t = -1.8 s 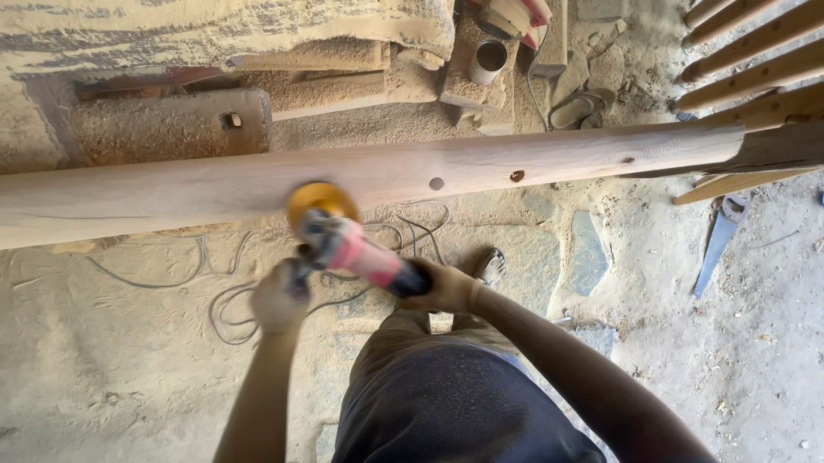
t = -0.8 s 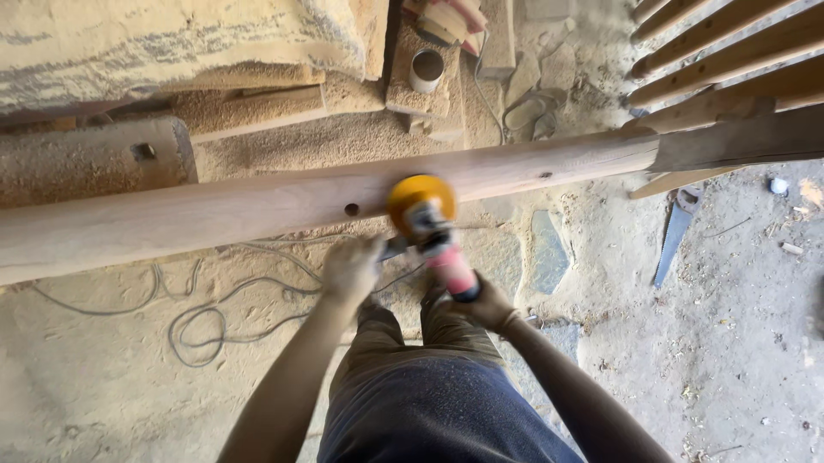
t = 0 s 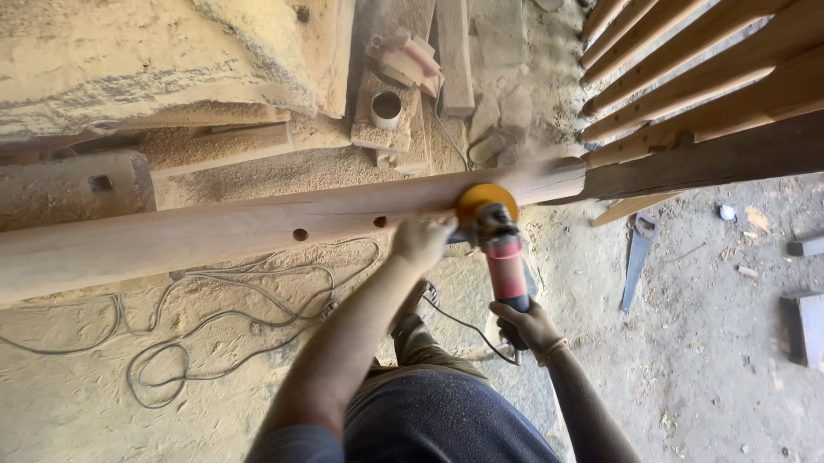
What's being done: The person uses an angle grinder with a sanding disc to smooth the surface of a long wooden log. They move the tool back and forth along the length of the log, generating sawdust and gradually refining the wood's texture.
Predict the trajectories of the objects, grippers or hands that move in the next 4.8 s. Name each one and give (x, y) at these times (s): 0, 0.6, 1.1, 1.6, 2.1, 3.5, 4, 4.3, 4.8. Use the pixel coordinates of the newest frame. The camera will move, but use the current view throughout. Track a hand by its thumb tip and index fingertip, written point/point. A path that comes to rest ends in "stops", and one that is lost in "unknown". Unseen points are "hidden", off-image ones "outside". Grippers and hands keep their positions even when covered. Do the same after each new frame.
red angle grinder with yellow sanding disc: (501, 250) (500, 190) (337, 192) (207, 245) (189, 218) (350, 444) (362, 431) (296, 389) (223, 366)
left hand: (447, 224)/(437, 243) (441, 275)/(436, 245) (314, 435)/(294, 431) (256, 428)/(235, 426) outside unknown
right hand: (492, 308)/(499, 306) (476, 179)/(483, 174) (300, 197)/(299, 177) (234, 285)/(224, 261) (140, 227)/(147, 197) outside outside/(312, 453) (249, 435)/(261, 420) (191, 395)/(208, 383)

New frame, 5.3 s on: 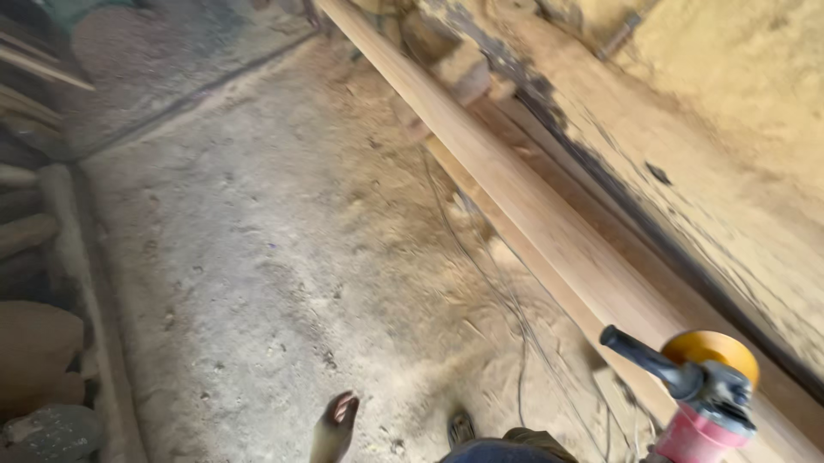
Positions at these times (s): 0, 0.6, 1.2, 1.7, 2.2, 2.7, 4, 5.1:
red angle grinder with yellow sanding disc: (706, 422) (553, 294) (455, 178) (385, 77) (360, 10) outside (381, 19) (404, 32)
left hand: (354, 397)/(346, 390) (378, 352)/(369, 351) (320, 241)/(311, 236) (300, 43)/(291, 6) (321, 15)/outside outside (368, 17)/(375, 17) (406, 48)/(412, 44)
right hand: (677, 359)/(684, 364) (538, 291)/(544, 286) (443, 212)/(453, 206) (368, 97)/(383, 95) (350, 28)/(372, 30) (341, 4)/(363, 12) (349, 19)/(361, 38) (376, 19)/(368, 40)

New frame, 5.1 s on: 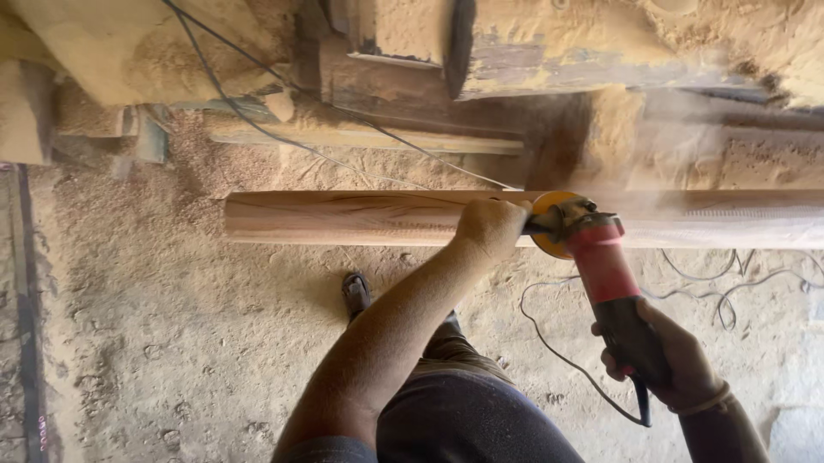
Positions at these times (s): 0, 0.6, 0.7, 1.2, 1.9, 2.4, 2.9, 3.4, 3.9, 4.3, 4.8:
red angle grinder with yellow sanding disc: (596, 250) (297, 208) (323, 203) (604, 257) (373, 215) (357, 272) (461, 300) (569, 319) (587, 289) (414, 268) (435, 264)
left hand: (509, 226)/(507, 214) (224, 230)/(216, 232) (239, 224)/(253, 203) (541, 220)/(533, 225) (315, 224)/(310, 215) (290, 291)/(289, 281) (382, 289)/(388, 276) (507, 276)/(502, 275) (523, 247)/(521, 235) (347, 287)/(341, 267) (364, 273)/(360, 258)
right hand: (644, 304)/(604, 315) (332, 234)/(327, 258) (356, 236)/(347, 255) (651, 321)/(597, 329) (413, 258)/(410, 243) (389, 326)/(404, 296) (477, 343)/(486, 329) (579, 360)/(571, 351) (597, 330)/(578, 330) (435, 309)/(446, 297) (470, 306)/(472, 306)

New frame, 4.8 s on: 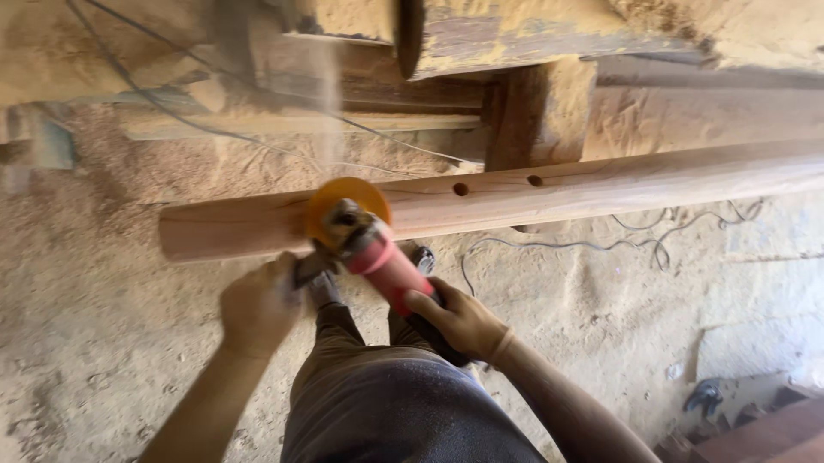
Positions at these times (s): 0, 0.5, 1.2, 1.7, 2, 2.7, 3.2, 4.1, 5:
red angle grinder with yellow sanding disc: (375, 256) (596, 255) (421, 226) (330, 195) (547, 203) (476, 230) (243, 263) (552, 269) (344, 218)
left hand: (299, 275)/(293, 259) (531, 223)/(516, 226) (334, 240)/(336, 232) (242, 218)/(241, 212) (462, 199)/(467, 183) (394, 219)/(417, 203) (190, 298)/(183, 310) (511, 231)/(498, 237) (280, 239)/(270, 245)
right hand: (412, 298)/(418, 293) (621, 298)/(596, 317) (458, 261)/(449, 279) (388, 234)/(370, 252) (601, 249)/(568, 266) (521, 279)/(497, 283) (308, 308)/(311, 267) (543, 306)/(530, 308) (392, 267)/(404, 267)

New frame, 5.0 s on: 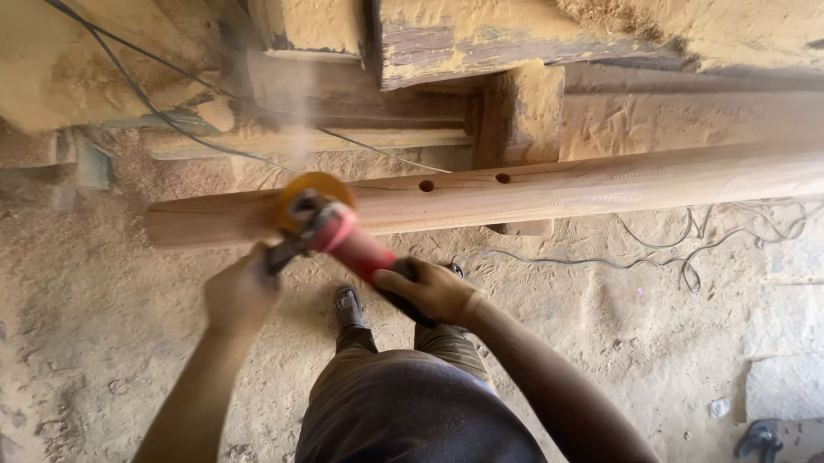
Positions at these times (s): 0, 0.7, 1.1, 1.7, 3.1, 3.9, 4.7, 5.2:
red angle grinder with yellow sanding disc: (340, 234) (561, 216) (273, 193) (536, 201) (347, 243) (290, 262) (213, 205) (467, 219)
left hand: (280, 254)/(271, 260) (491, 190)/(487, 187) (187, 226)/(179, 219) (470, 175)/(460, 180) (289, 273)/(285, 271) (257, 296)/(252, 295) (168, 222)/(165, 230) (401, 194)/(398, 201)
right hand: (380, 280)/(397, 283) (610, 277)/(584, 266) (332, 228)/(326, 238) (598, 260)/(559, 278) (376, 298)/(389, 271) (334, 306)/(344, 260) (245, 218)/(267, 240) (492, 268)/(467, 282)

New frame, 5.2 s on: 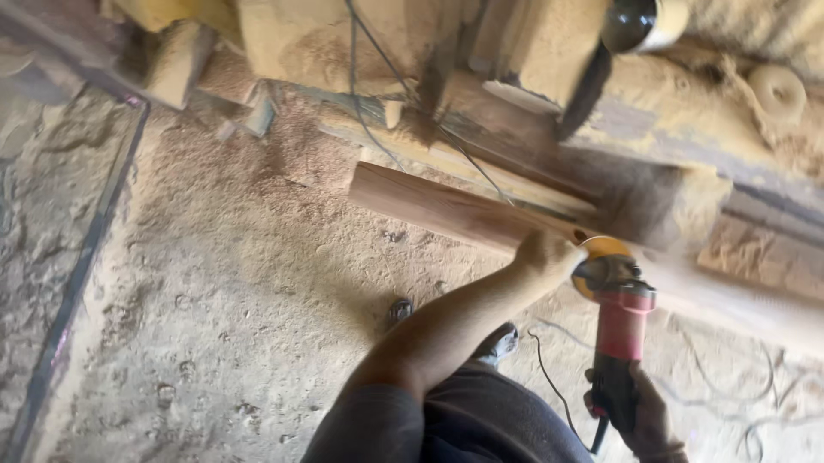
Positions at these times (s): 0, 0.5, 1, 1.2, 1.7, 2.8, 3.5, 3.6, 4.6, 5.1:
red angle grinder with yellow sanding disc: (623, 304) (431, 263) (438, 293) (490, 326) (583, 375) (398, 251) (638, 376) (662, 384) (465, 214) (734, 383)
left hand: (562, 254)/(557, 260) (372, 251)/(371, 258) (384, 275)/(379, 274) (440, 294)/(436, 288) (544, 328)/(552, 313) (347, 249)/(338, 255) (586, 325)/(585, 319) (614, 329)/(609, 324) (391, 196)/(380, 202) (683, 318)/(668, 316)
right hand: (632, 360)/(593, 362) (451, 306)/(459, 297) (449, 341)/(473, 324) (491, 364)/(511, 352) (568, 405)/(571, 395) (428, 309)/(440, 295) (647, 427)/(623, 419) (668, 433)/(639, 428) (514, 264)/(488, 271) (752, 460)/(690, 444)

